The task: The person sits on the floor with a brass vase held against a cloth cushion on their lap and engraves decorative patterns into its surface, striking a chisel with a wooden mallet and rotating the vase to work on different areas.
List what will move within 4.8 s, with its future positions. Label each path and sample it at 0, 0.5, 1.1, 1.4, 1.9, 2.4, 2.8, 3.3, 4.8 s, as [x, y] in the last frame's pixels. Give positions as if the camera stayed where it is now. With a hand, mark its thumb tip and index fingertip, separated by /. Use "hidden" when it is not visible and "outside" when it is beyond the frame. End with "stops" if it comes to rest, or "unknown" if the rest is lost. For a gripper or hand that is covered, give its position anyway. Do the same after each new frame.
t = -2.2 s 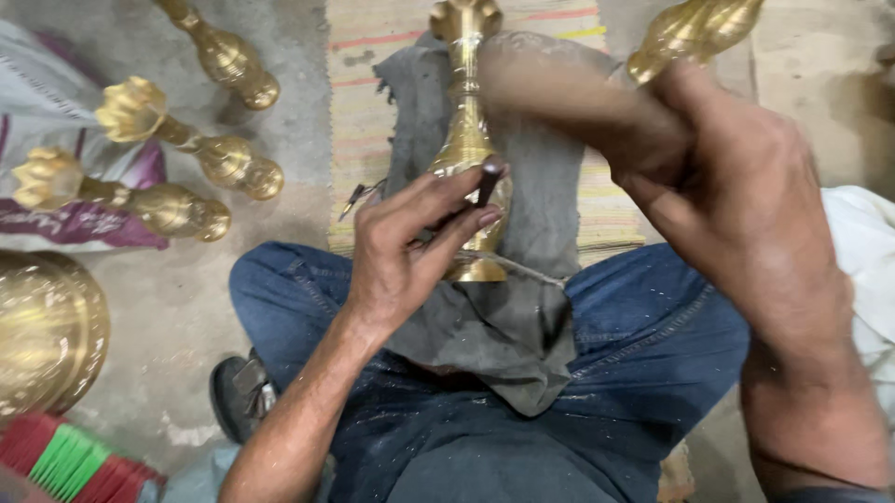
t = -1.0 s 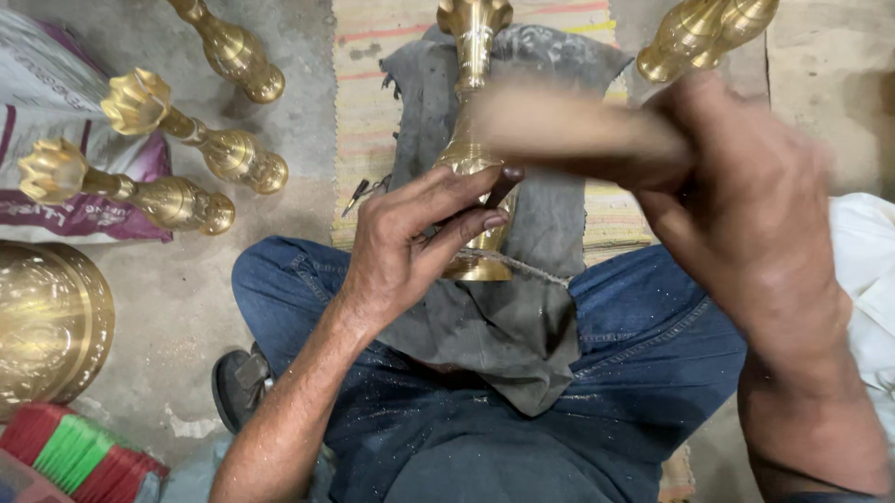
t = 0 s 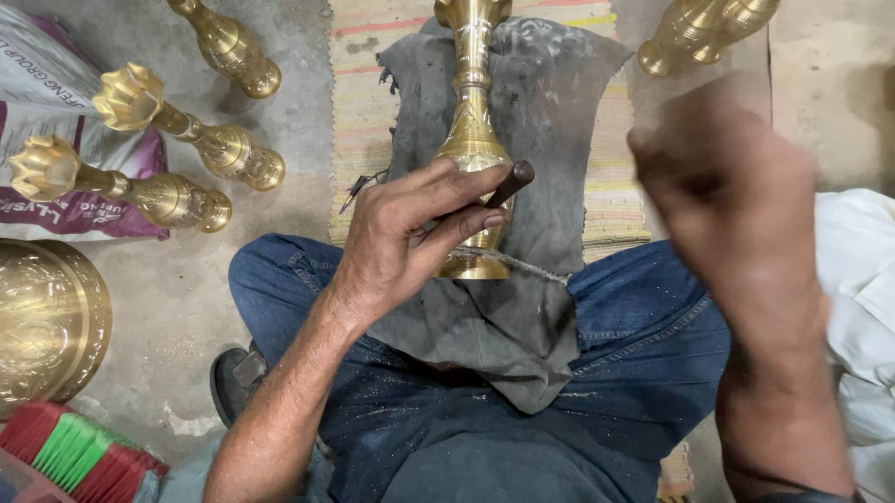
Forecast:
wooden stick mallet: [706, 140] [757, 117] [574, 131] [582, 57] [601, 65] [571, 62] [574, 17] [569, 34] [605, 71]
small dark metal chisel: [505, 190] [504, 193] [453, 174] [458, 168] [458, 174] [455, 166] [458, 161] [463, 163] [478, 181]
left hand: [493, 226]/[506, 169] [490, 225]/[501, 174] [478, 193]/[452, 148] [480, 192]/[455, 153] [477, 191]/[455, 151] [475, 188]/[453, 150] [477, 189]/[452, 149] [479, 192]/[457, 150] [481, 212]/[470, 169]
right hand: [637, 168]/[671, 140] [661, 151]/[692, 126] [596, 149]/[601, 114] [600, 74]/[610, 16] [603, 76]/[615, 21] [602, 90]/[607, 20] [622, 87]/[627, 29] [620, 96]/[623, 36] [625, 122]/[650, 72]

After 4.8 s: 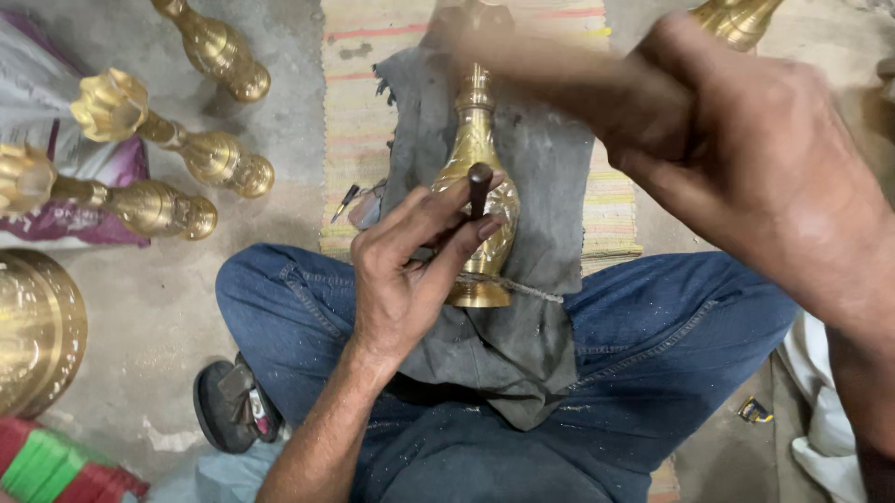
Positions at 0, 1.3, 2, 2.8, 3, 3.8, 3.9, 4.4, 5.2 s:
wooden stick mallet: [608, 95] [610, 154] [617, 169] [504, 176] [495, 163] [568, 92] [563, 86] [565, 149] [591, 179]
small dark metal chisel: [477, 198] [485, 222] [477, 243] [393, 178] [410, 180] [494, 185] [513, 197] [503, 204] [500, 209]
left hand: [479, 229]/[468, 186] [492, 245]/[480, 205] [482, 256]/[487, 214] [408, 189]/[414, 180] [419, 196]/[412, 188] [497, 230]/[499, 176] [509, 237]/[514, 182] [501, 243]/[499, 195] [497, 241]/[492, 202]
right hand: [626, 146]/[654, 99] [645, 168]/[658, 124] [625, 179]/[645, 122] [484, 239]/[516, 146] [471, 233]/[502, 134] [555, 164]/[593, 107] [566, 154]/[598, 88] [575, 184]/[598, 127] [604, 185]/[628, 161]

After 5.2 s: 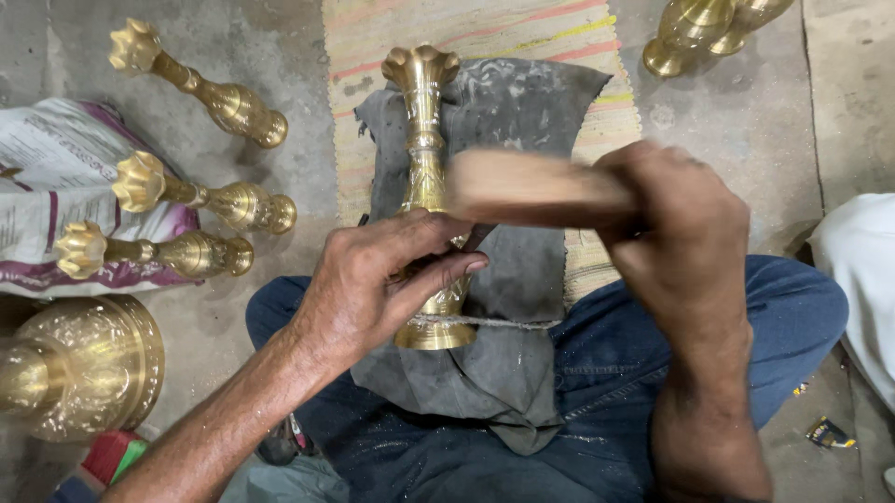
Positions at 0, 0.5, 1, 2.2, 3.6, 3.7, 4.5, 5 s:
wooden stick mallet: [573, 196] [599, 168] [686, 125] [659, 132] [678, 143] [604, 205] [720, 131] [586, 215]
small dark metal chisel: [475, 238] [483, 230] [486, 229] [495, 231] [504, 236] [500, 239] [509, 238] [492, 248]
left hand: [475, 269]/[467, 231] [475, 270]/[478, 222] [476, 271]/[480, 224] [481, 270]/[493, 220] [491, 271]/[512, 222] [485, 272]/[507, 222] [487, 273]/[513, 226] [496, 271]/[521, 218]
right hand: [590, 199]/[608, 174] [577, 188]/[608, 166] [576, 189]/[597, 177] [560, 192]/[588, 177] [571, 147]/[602, 155] [588, 141]/[611, 149] [590, 143]/[614, 154] [579, 149]/[613, 149]

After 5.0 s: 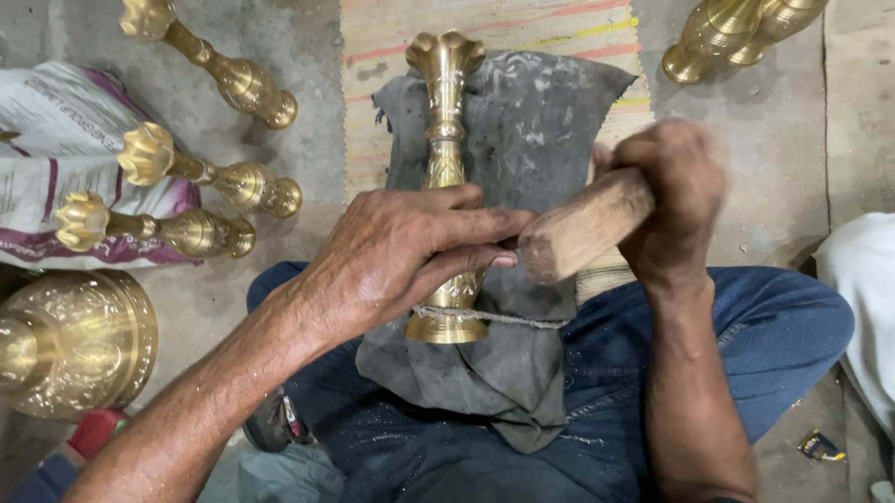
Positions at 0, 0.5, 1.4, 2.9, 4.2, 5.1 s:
wooden stick mallet: [601, 217] [669, 208] [571, 78] [573, 41] [578, 127] [617, 104]
small dark metal chisel: [508, 245] [523, 241] [449, 201] [464, 190] [464, 206] [460, 200]
left hand: [510, 268]/[539, 216] [497, 271]/[536, 220] [474, 226]/[449, 183] [478, 226]/[459, 182] [478, 237]/[470, 187] [474, 228]/[470, 178]
right hand: [599, 150]/[635, 152] [605, 141]/[649, 145] [606, 87]/[629, 48] [588, 112]/[617, 64] [603, 147]/[615, 83] [629, 132]/[640, 92]

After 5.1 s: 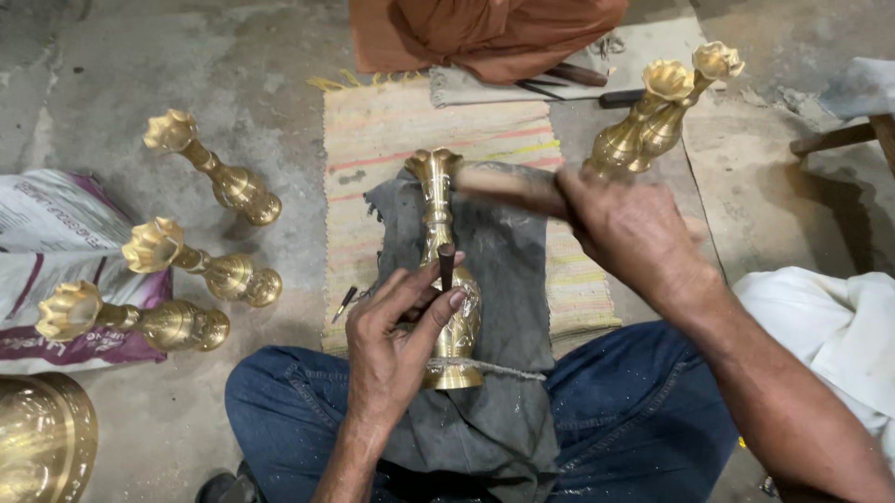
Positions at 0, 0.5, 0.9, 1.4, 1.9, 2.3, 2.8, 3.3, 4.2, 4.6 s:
wooden stick mallet: [559, 198] [569, 127] [539, 187] [552, 177] [577, 187] [551, 174] [542, 204] [552, 225] [547, 231] [554, 214]
small dark metal chisel: [446, 272] [432, 269] [454, 271] [451, 271] [458, 270] [457, 272] [458, 274] [464, 279] [464, 285] [450, 293]
left hand: [460, 296]/[454, 254] [451, 294]/[439, 255] [467, 298]/[453, 263] [464, 297]/[448, 262] [467, 301]/[458, 262] [467, 304]/[461, 263] [464, 308]/[458, 270] [470, 307]/[463, 273] [469, 312]/[466, 280] [460, 322]/[456, 278]
right hand: [572, 219]/[576, 190] [592, 183]/[609, 133] [588, 213]/[587, 167] [559, 203]/[569, 155] [544, 216]/[564, 201] [564, 229]/[599, 209] [559, 247]/[567, 207] [573, 238]/[583, 202] [566, 241]/[578, 207] [563, 245]/[580, 205]

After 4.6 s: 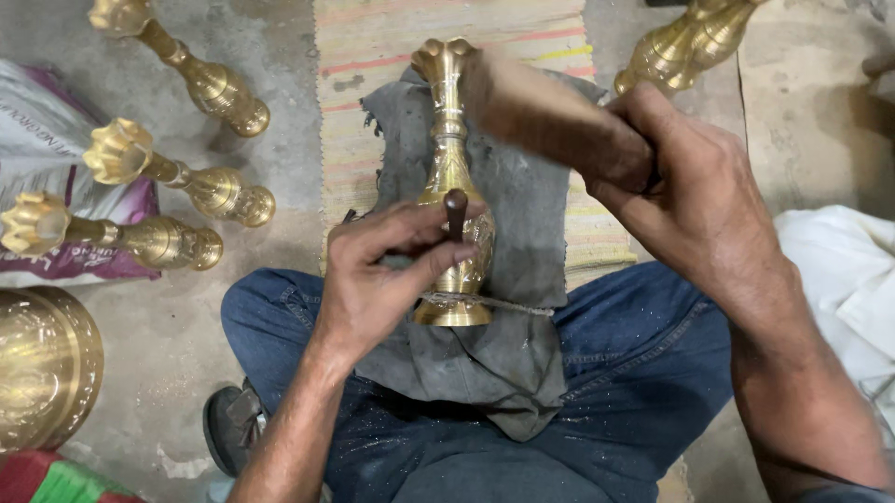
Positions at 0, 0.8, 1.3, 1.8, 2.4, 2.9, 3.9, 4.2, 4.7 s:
wooden stick mallet: [580, 133] [584, 183] [575, 196] [595, 187] [586, 192] [604, 183] [589, 192] [589, 202] [647, 163]
small dark metal chisel: [456, 221] [483, 235] [480, 241] [483, 236] [483, 240] [487, 236] [483, 241] [483, 248] [496, 242]
left hand: [466, 253]/[463, 204] [480, 272]/[481, 223] [478, 267]/[475, 232] [479, 273]/[484, 226] [480, 271]/[481, 235] [480, 269]/[486, 224] [479, 271]/[485, 224] [480, 274]/[489, 229] [478, 276]/[494, 232]
right hand: [586, 171]/[613, 123] [606, 215]/[617, 175] [617, 207]/[618, 175] [621, 207]/[630, 159] [627, 198]/[635, 169] [612, 188]/[623, 156] [611, 222]/[616, 175] [622, 205]/[627, 176] [600, 204]/[648, 173]

